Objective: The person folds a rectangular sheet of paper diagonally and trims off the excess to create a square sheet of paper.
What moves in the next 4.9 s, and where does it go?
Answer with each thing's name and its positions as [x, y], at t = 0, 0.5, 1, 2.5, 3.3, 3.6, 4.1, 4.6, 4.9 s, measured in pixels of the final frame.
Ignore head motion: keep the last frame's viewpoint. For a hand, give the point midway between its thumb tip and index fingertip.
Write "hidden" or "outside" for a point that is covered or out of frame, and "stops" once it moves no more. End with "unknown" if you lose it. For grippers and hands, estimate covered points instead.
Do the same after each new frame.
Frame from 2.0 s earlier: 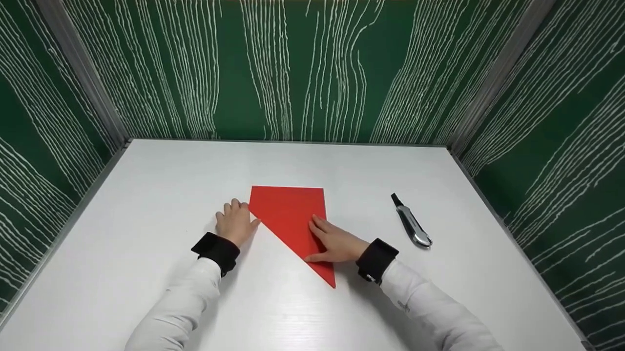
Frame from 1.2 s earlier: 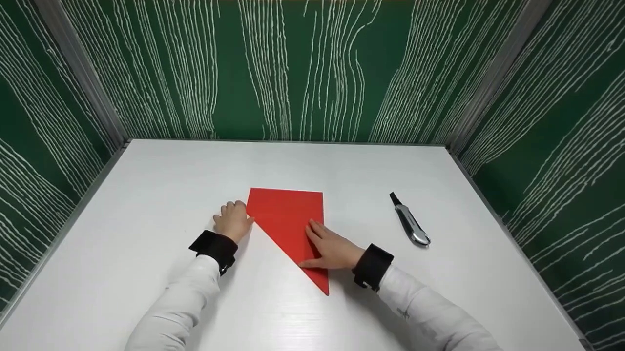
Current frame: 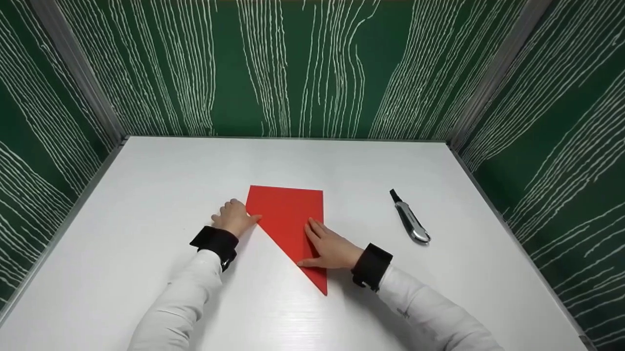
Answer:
red sheet of paper: [292, 224] [291, 225] [291, 224] [292, 205] [305, 204] [306, 205] [306, 205] [308, 213] [310, 217]
left hand: [262, 211] [264, 212] [262, 209] [265, 200] [275, 198] stops
right hand: [314, 242] [314, 243] [314, 244] [337, 206] [342, 199] stops

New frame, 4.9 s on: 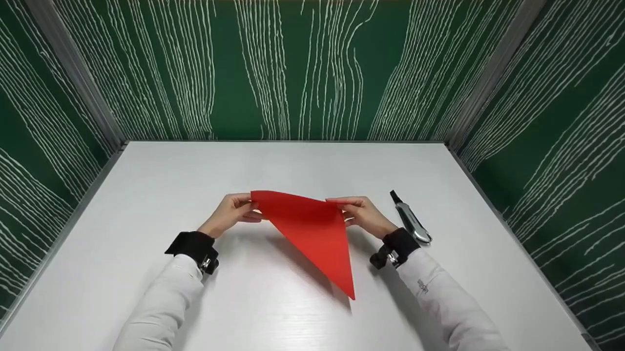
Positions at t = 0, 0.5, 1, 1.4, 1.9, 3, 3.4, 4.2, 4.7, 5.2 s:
red sheet of paper: [311, 219] [312, 225] [314, 227] [309, 226] [309, 226] [307, 230] [307, 229] [306, 231] stops
left hand: [276, 201] [274, 204] [273, 205] [284, 201] [285, 201] [311, 205] [312, 205] [320, 203] [320, 206] [318, 208]
right hand: [345, 202] [347, 204] [350, 205] [339, 207] [339, 203] [330, 206] [326, 202] [327, 204] [333, 208] [336, 209]

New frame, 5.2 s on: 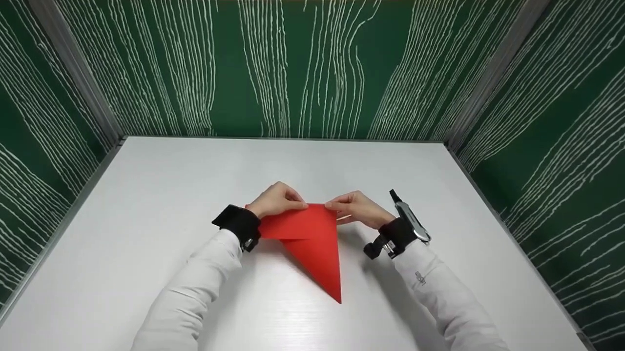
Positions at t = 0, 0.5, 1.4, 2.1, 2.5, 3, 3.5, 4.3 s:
left hand: [318, 205] [317, 210] [317, 219] [318, 226] [318, 226] [318, 225] [312, 225] [289, 224]
right hand: [337, 207] [340, 212] [341, 221] [341, 220] [330, 220] [326, 228] stops

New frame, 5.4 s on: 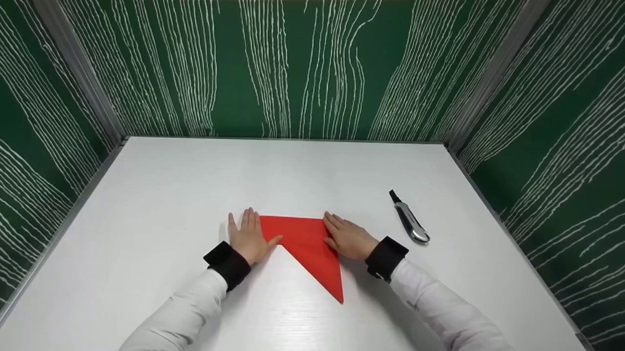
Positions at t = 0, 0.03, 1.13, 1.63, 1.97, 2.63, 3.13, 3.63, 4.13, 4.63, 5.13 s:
red sheet of paper: [306, 243] [306, 243] [306, 243] [307, 242] [306, 242] [306, 242] [306, 242] [305, 242] [299, 246] [286, 256] [279, 262]
left hand: [282, 223] [282, 223] [285, 223] [293, 225] [295, 225] [303, 227] [304, 227] [303, 223] [290, 222] [294, 222] [305, 227]
right hand: [337, 227] [338, 227] [342, 228] [337, 228] [327, 228] [322, 226] [319, 229] [318, 227] [314, 231] [312, 244] [313, 248]

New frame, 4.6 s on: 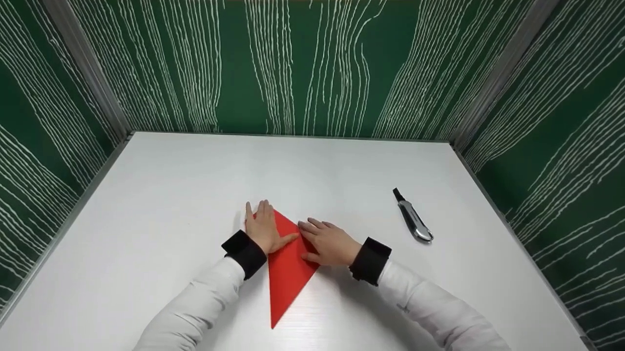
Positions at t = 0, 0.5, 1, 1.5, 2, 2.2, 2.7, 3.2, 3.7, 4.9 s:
red sheet of paper: [288, 253] [281, 258] [283, 262] [282, 262] [294, 244] [300, 237] [305, 231] [303, 227] [303, 226] hidden
left hand: [297, 219] [308, 224] [314, 227] stops
right hand: [314, 241] [315, 245] [314, 246] [314, 248] [325, 232] [330, 226] [334, 219] [365, 201] [412, 201] [408, 215]

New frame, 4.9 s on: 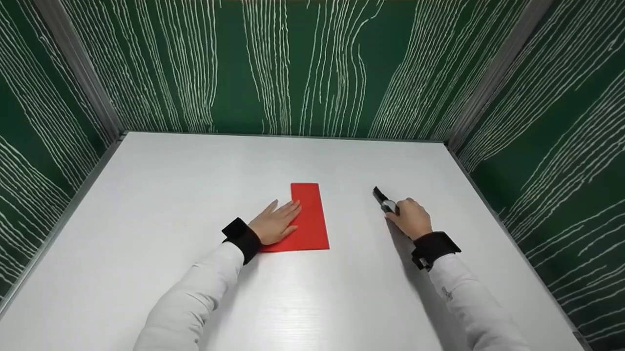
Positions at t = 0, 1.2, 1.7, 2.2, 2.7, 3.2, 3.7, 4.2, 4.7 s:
silver and black utility knife: [398, 214] [331, 262] [331, 262] [333, 262] [338, 266] [344, 268] [342, 270] [339, 272] [343, 269]
right hand: [404, 215] [337, 264] [338, 265] [340, 265] [347, 269] [353, 270] stops

